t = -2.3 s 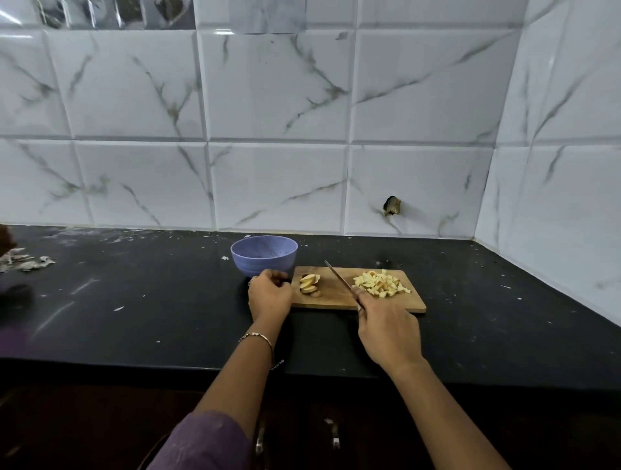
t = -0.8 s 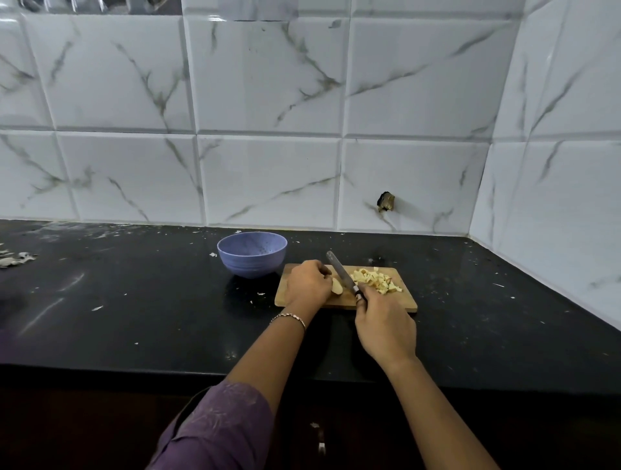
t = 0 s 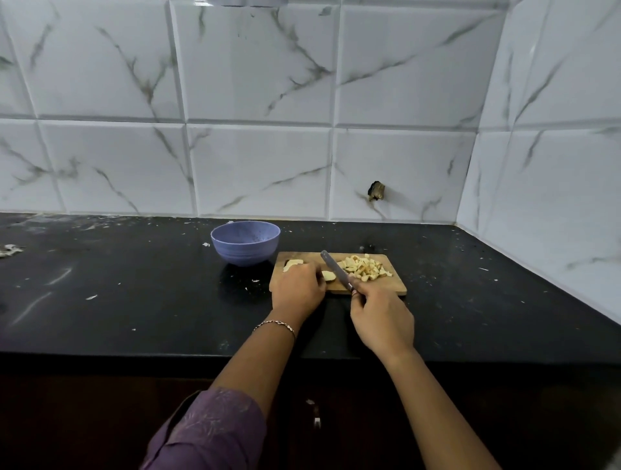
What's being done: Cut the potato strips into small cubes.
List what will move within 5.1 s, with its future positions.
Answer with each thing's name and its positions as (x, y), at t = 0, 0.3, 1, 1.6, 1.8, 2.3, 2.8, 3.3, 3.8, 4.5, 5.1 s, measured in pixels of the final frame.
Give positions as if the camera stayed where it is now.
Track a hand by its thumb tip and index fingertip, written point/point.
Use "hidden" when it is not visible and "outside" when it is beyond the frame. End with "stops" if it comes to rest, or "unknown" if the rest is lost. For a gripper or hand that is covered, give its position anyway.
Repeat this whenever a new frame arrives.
small knife with black handle: (343, 276) (336, 279) (336, 275) (326, 277) (324, 274) (330, 282) (320, 276) (327, 280) (348, 259) (350, 258) (353, 257)
left hand: (321, 271)/(320, 273) (319, 270)/(317, 271) (320, 270)/(315, 273) (316, 270)/(315, 275) (317, 272)/(316, 278) (312, 280)/(315, 279) (314, 280)/(317, 284) (315, 280)/(316, 285) (324, 273)/(322, 266) (331, 272)/(316, 268) (343, 270)/(337, 268)
right hand: (356, 287)/(349, 270) (348, 293)/(341, 272) (343, 286)/(339, 263) (336, 290)/(326, 278) (339, 293)/(329, 276) (340, 295)/(338, 287) (334, 295)/(323, 287) (338, 294)/(333, 285) (358, 272)/(359, 262) (360, 269)/(361, 259) (363, 269)/(364, 256)

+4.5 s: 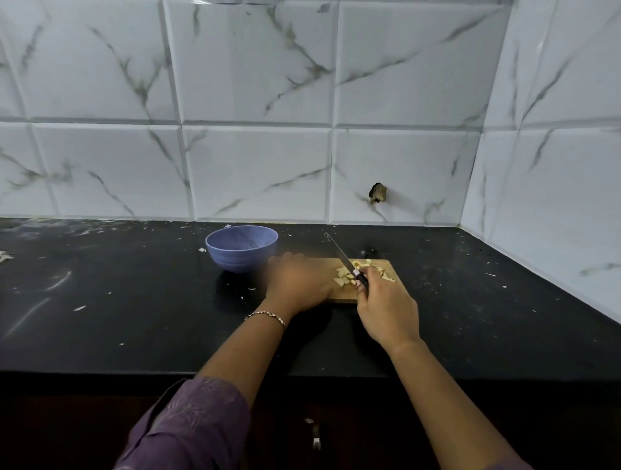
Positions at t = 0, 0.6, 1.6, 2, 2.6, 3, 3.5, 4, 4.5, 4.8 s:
small knife with black handle: (350, 266) (354, 264) (343, 284) (352, 278) (347, 278) (348, 284) (345, 283) (345, 284) (346, 283) (336, 280)
left hand: (331, 280)/(315, 275) (343, 277)/(337, 275) (319, 264)/(316, 265) (329, 270)/(330, 268) (325, 281)/(327, 278) (335, 287)/(331, 288) (337, 287)/(331, 287) (342, 289)/(337, 287) (343, 289)/(336, 285) (300, 275)/(305, 257)
right hand: (361, 277)/(363, 266) (364, 277)/(366, 263) (353, 289)/(347, 272) (366, 283)/(363, 273) (361, 286)/(355, 269) (362, 293)/(355, 276) (358, 298)/(347, 277) (358, 295)/(349, 277) (361, 295)/(349, 278) (352, 292)/(343, 271)

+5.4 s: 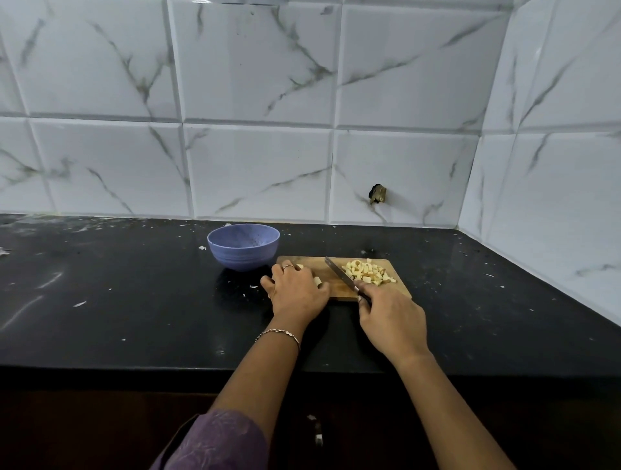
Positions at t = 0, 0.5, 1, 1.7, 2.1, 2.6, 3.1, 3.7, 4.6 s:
pale potato strip: (317, 281) (317, 280) (328, 281) (326, 281) (331, 280) (332, 280) (328, 281) hidden hidden
left hand: (322, 278)/(307, 277) (316, 275)/(305, 276) (327, 275)/(322, 274) (323, 276)/(313, 279) (326, 275)/(321, 277) (324, 274)/(319, 274) (317, 272)/(313, 272) (324, 277)/(320, 278) (309, 278)/(303, 275)
right hand: (360, 289)/(354, 272) (360, 290)/(356, 271) (359, 287)/(354, 266) (351, 293)/(344, 272) (360, 290)/(352, 267) (350, 295)/(340, 276) (350, 290)/(345, 268) (351, 296)/(339, 278) (358, 293)/(351, 275)

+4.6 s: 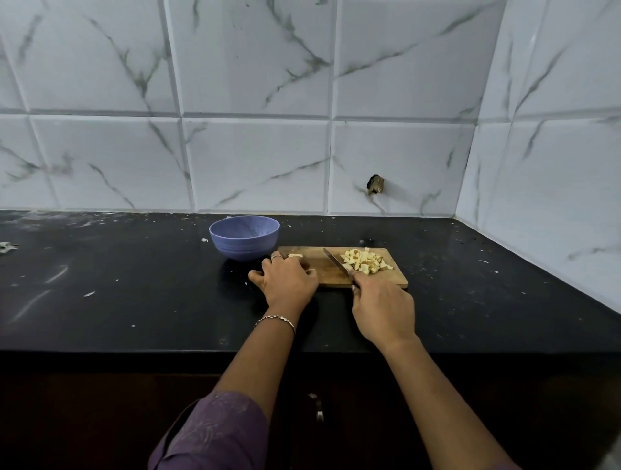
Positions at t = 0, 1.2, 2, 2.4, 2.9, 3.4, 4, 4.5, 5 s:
small knife with black handle: (344, 270) (341, 270) (342, 271) (345, 270) (345, 265) (340, 268) (336, 272) (332, 267) (338, 270)
pale potato strip: hidden (318, 269) (321, 270) (325, 268) (332, 267) (330, 267) (331, 267) (326, 269) hidden
left hand: (309, 266)/(303, 264) (313, 265)/(309, 261) (309, 261)/(299, 252) (319, 265)/(311, 272) (321, 265)/(318, 270) (323, 263)/(319, 266) (323, 264)/(322, 266) (319, 265)/(318, 268) (327, 267)/(330, 268)
right hand: (355, 279)/(349, 262) (354, 281)/(354, 275) (354, 280)/(354, 277) (356, 278)/(353, 260) (356, 276)/(353, 254) (356, 283)/(344, 260) (351, 284)/(338, 263) (346, 279)/(340, 260) (355, 283)/(342, 260)

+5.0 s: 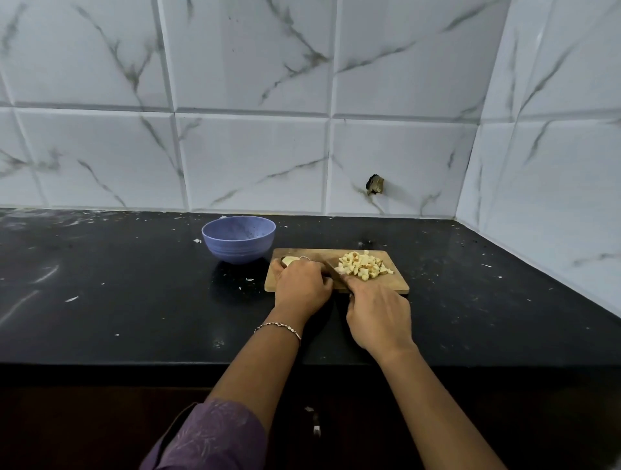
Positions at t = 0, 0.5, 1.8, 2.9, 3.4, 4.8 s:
pale potato strip: hidden (304, 266) hidden (326, 269) (326, 268) hidden
left hand: (325, 271)/(328, 272) (295, 268)/(299, 254) (304, 260)/(299, 255) (317, 272)/(322, 265) (323, 270)/(318, 270) (327, 274)/(322, 262)
right hand: (354, 289)/(341, 265) (351, 284)/(345, 262) (352, 278)/(350, 266) (356, 282)/(354, 260) (348, 283)/(344, 261) (359, 284)/(364, 281)

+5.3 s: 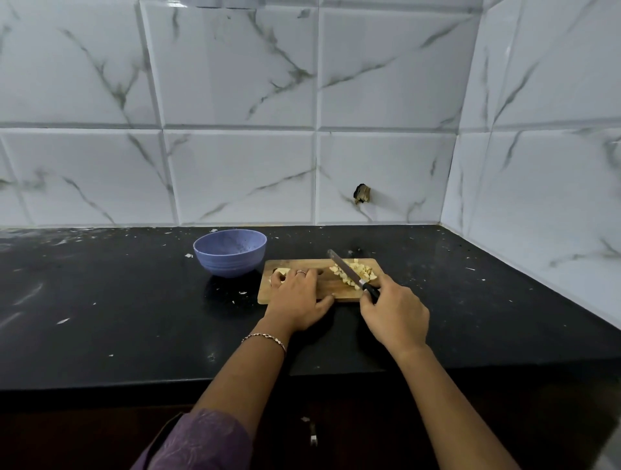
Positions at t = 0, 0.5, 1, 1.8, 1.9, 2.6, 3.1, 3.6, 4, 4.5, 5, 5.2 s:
small knife with black handle: (354, 276) (358, 266) (358, 270) (359, 272) (359, 271) (339, 266) (332, 267) (333, 265) (334, 269) (337, 269) (332, 278) (333, 283)
left hand: (331, 290)/(319, 268) (346, 287)/(346, 247) (352, 273)/(356, 243) (329, 265)/(339, 223) (333, 264)/(347, 224) (264, 274)/(270, 268) (285, 284)/(297, 275) (299, 283)/(298, 276) (298, 277)/(306, 280) (316, 278)/(308, 277) (308, 287)/(309, 282) (318, 296)/(319, 283)
right hand: (366, 288)/(373, 285) (371, 284)/(375, 275) (371, 291)/(373, 281) (373, 287)/(371, 277) (375, 289)/(372, 279) (355, 283)/(359, 279) (353, 287)/(349, 275) (350, 283)/(350, 272) (348, 283)/(352, 270) (348, 280)/(353, 267) (344, 289)/(337, 272) (347, 296)/(340, 277)

